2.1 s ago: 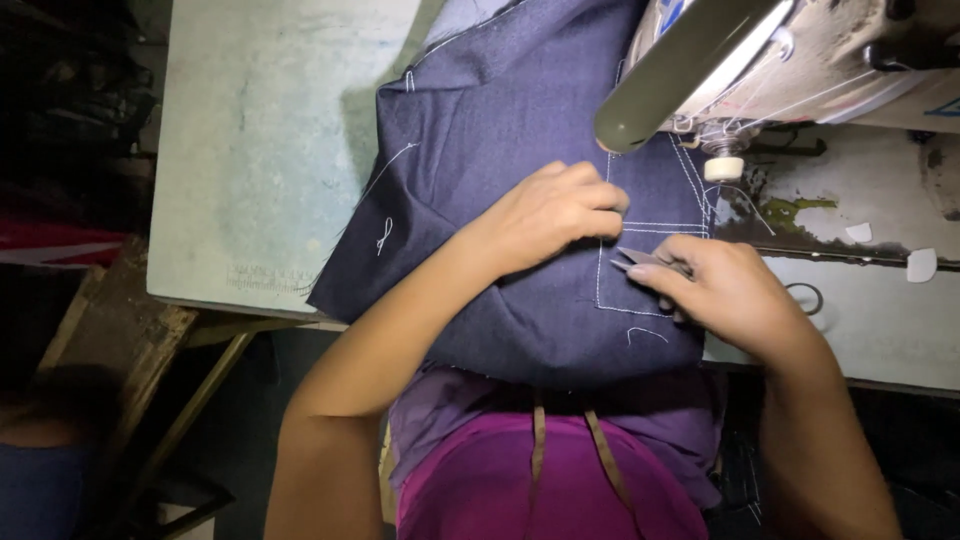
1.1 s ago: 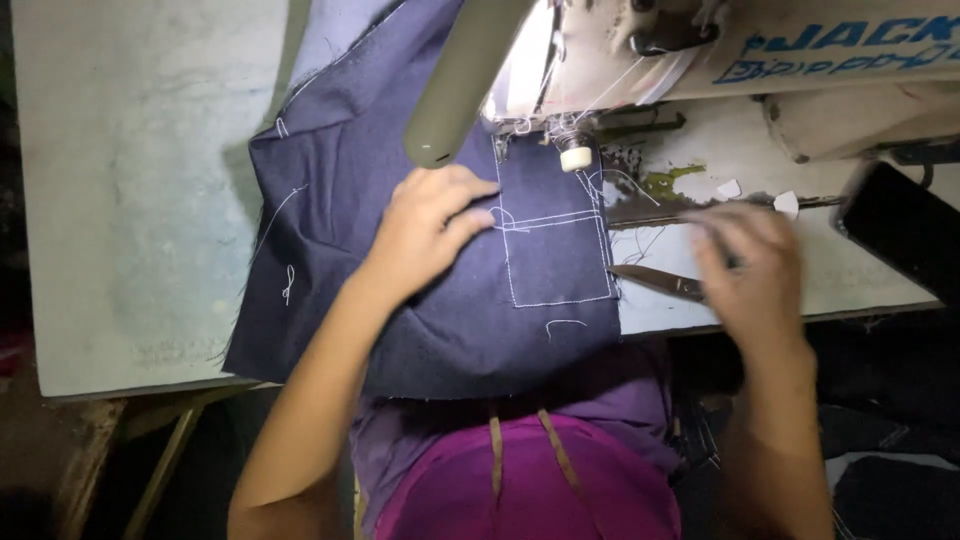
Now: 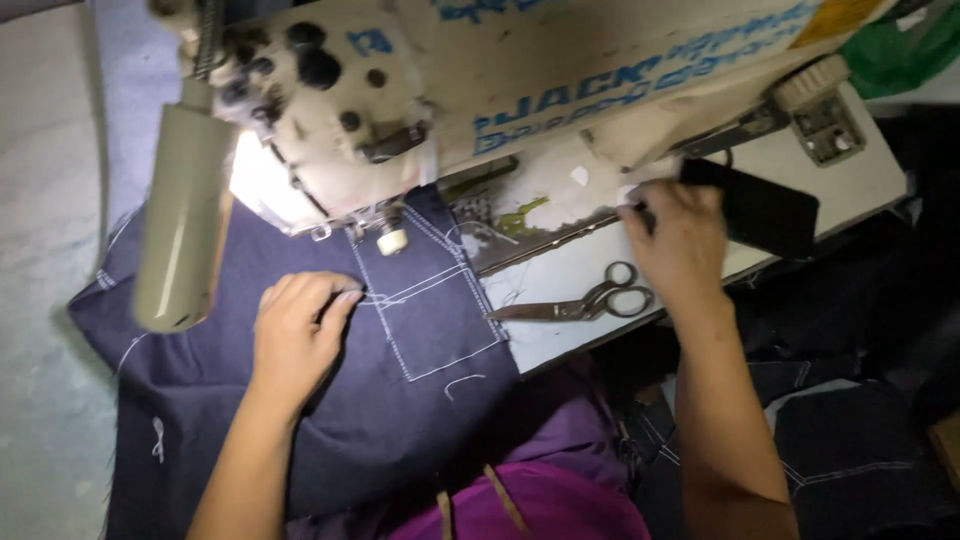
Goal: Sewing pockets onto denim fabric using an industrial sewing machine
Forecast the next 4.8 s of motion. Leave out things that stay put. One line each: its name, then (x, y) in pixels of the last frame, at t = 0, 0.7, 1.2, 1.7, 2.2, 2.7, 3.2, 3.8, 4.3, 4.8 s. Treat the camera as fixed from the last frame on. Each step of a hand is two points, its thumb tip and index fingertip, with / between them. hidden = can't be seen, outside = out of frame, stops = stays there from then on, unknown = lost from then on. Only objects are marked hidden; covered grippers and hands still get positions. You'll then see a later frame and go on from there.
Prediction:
dark blue denim garment with pockets: (307, 322) (307, 314) (312, 339) (255, 337) (248, 344) (247, 343) (237, 347) (232, 320) (234, 284) (256, 254)
metal tailor's scissors: (578, 307) (578, 307) (578, 307) (578, 307) (573, 235) (460, 317) (492, 253) (488, 283) stops
small white scrap: (630, 197) (748, 178) (831, 145) hidden hidden hidden hidden hidden hidden hidden
left hand: (358, 293)/(356, 295) (360, 293)/(360, 296) (355, 290)/(356, 292) (315, 312)/(323, 307) (400, 472)/(380, 461) (355, 349)/(351, 359) (354, 381)/(344, 380) (345, 370)/(360, 354) (328, 309)/(352, 301) (303, 264)/(334, 264)
right hand: (625, 214)/(634, 196) (743, 192)/(764, 182) (843, 161)/(871, 141) (564, 256)/(548, 243) (546, 242)/(548, 213) (428, 343)/(443, 325) (468, 245)/(474, 239) (404, 352)/(395, 328) (391, 303)/(376, 285) (457, 212)/(466, 178)

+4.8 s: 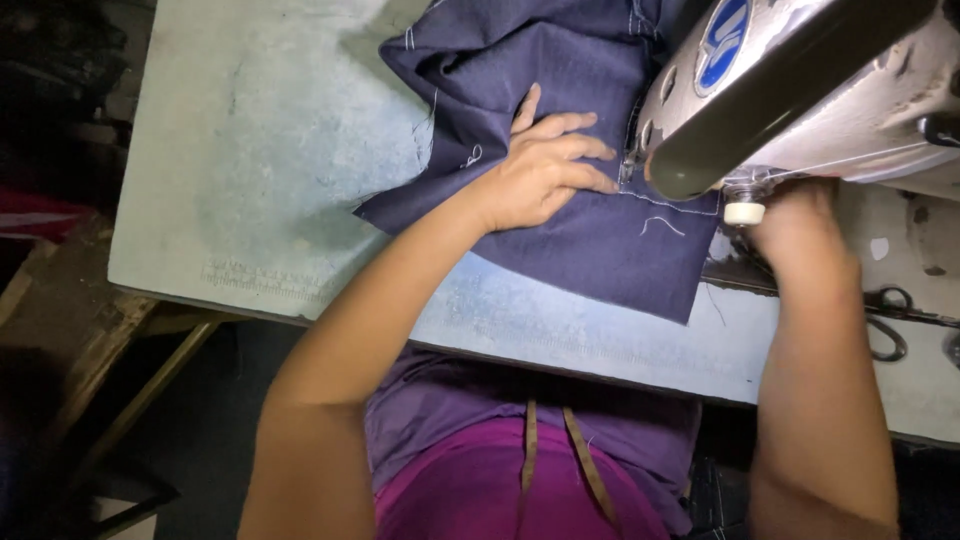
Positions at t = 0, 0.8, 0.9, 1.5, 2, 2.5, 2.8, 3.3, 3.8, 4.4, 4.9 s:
dark blue denim garment with pockets: (547, 143) (542, 132) (541, 133) (557, 131) (607, 138) (594, 100) (594, 44) (540, 80) (417, 154) (403, 227) (429, 283)
metal tailor's scissors: (883, 318) (883, 318) (883, 318) (883, 318) (883, 318) (883, 318) (883, 318) (814, 318) (733, 335) (744, 277) (794, 361)
left hand: (580, 176)/(610, 193) (557, 144)/(583, 154) (556, 144)/(582, 153) (568, 237)/(569, 183) (577, 227)/(601, 221) (580, 206)/(604, 218) (624, 108)/(641, 96) (546, 51)/(553, 8) (461, 196)/(419, 147) (456, 309)/(416, 262) (466, 424)/(464, 428)
right hand: (736, 212)/(763, 184) (753, 150)/(759, 138) (779, 146)/(785, 136) (777, 211)/(767, 212) (678, 305)/(660, 276) (696, 246)/(674, 222) (698, 229)/(680, 203) (781, 316)/(821, 270) (691, 285)/(699, 279) (714, 254)/(726, 270) (543, 320)/(554, 280)

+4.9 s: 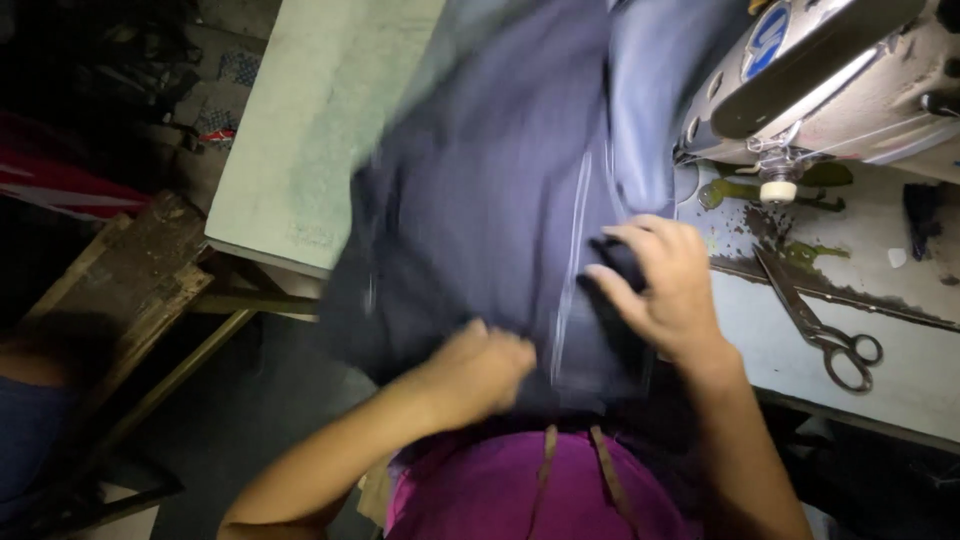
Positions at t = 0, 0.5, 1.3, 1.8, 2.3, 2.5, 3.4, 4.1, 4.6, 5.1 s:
dark blue denim garment with pockets: (502, 225) (496, 243) (434, 209) (443, 213) (457, 217) (462, 206) (485, 193) (496, 189) stops
left hand: (512, 372)/(510, 377) (415, 138)/(448, 120) (429, 135)/(411, 104) (552, 160)/(565, 122) (581, 227)/(591, 176) (588, 216)/(599, 167) (630, 167)/(659, 140) (623, 273)/(626, 260) (604, 275)/(613, 275) (601, 287)/(619, 264)
right hand: (596, 269)/(609, 232) (592, 288)/(596, 275) (523, 305)/(495, 298) (604, 271)/(605, 237) (630, 297)/(632, 265) (644, 258)/(639, 226) (702, 242)/(688, 209) (645, 258)/(645, 245) (656, 261)/(658, 239) (643, 273)/(641, 262)

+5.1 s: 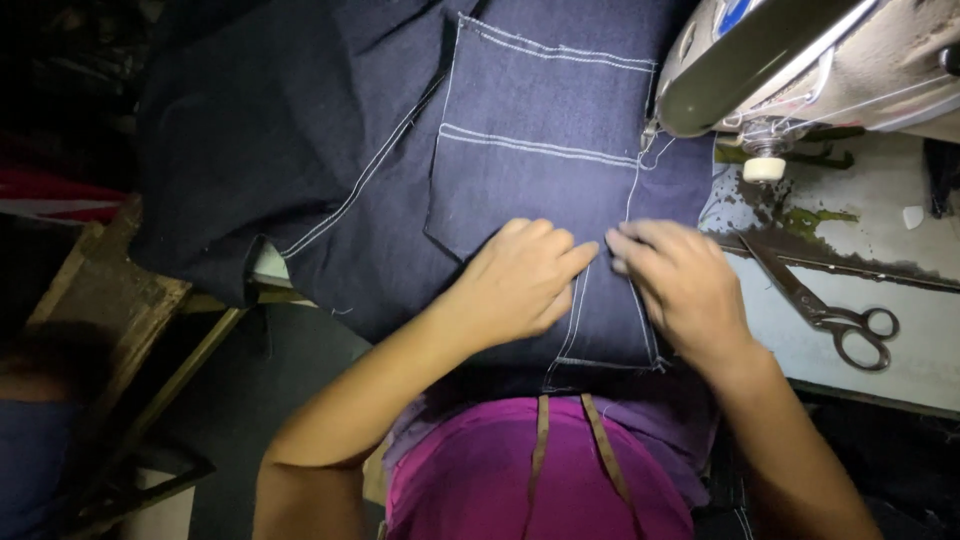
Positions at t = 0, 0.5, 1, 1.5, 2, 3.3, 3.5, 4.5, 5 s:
dark blue denim garment with pockets: (442, 187) (444, 178) (451, 165) (445, 170) (448, 165) (445, 161) (452, 145) (448, 136) (448, 127)
metal tailor's scissors: (821, 314) (860, 325) (872, 283) stops
left hand: (572, 280)/(589, 254) (596, 256)/(623, 233) (610, 251)/(624, 205) (594, 231)/(589, 227) (583, 219)/(615, 198) (594, 221)/(613, 202) (598, 207)/(619, 190) (599, 170)/(624, 157) (599, 168)/(615, 159)
right hand: (616, 263)/(613, 250) (774, 275)/(752, 246) (686, 247)/(657, 228) (624, 257)/(618, 235) (688, 219)/(657, 204) (726, 172)/(703, 175) (678, 131)/(686, 114) (684, 135)/(707, 133) unknown

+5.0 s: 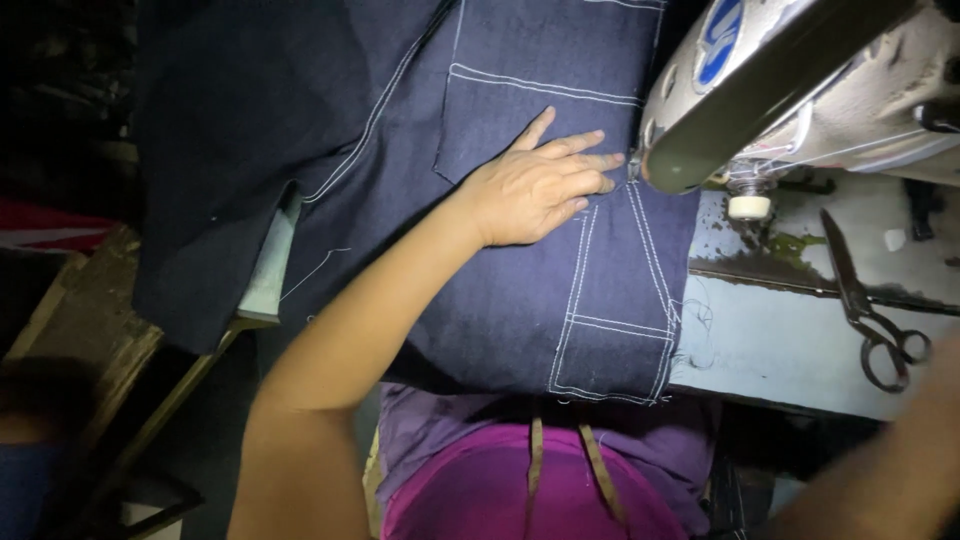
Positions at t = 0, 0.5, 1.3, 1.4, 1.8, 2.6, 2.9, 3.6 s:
dark blue denim garment with pockets: (435, 165) (430, 166) (432, 184) (433, 178) (434, 187) (459, 217) (455, 213) (471, 235)
left hand: (586, 203)/(602, 193) (587, 203)/(601, 193) (393, 97)/(419, 58) (394, 97)/(417, 58) (387, 112)/(413, 58) (577, 199)/(603, 169) (592, 229)/(621, 220) (360, 115)/(339, 75)

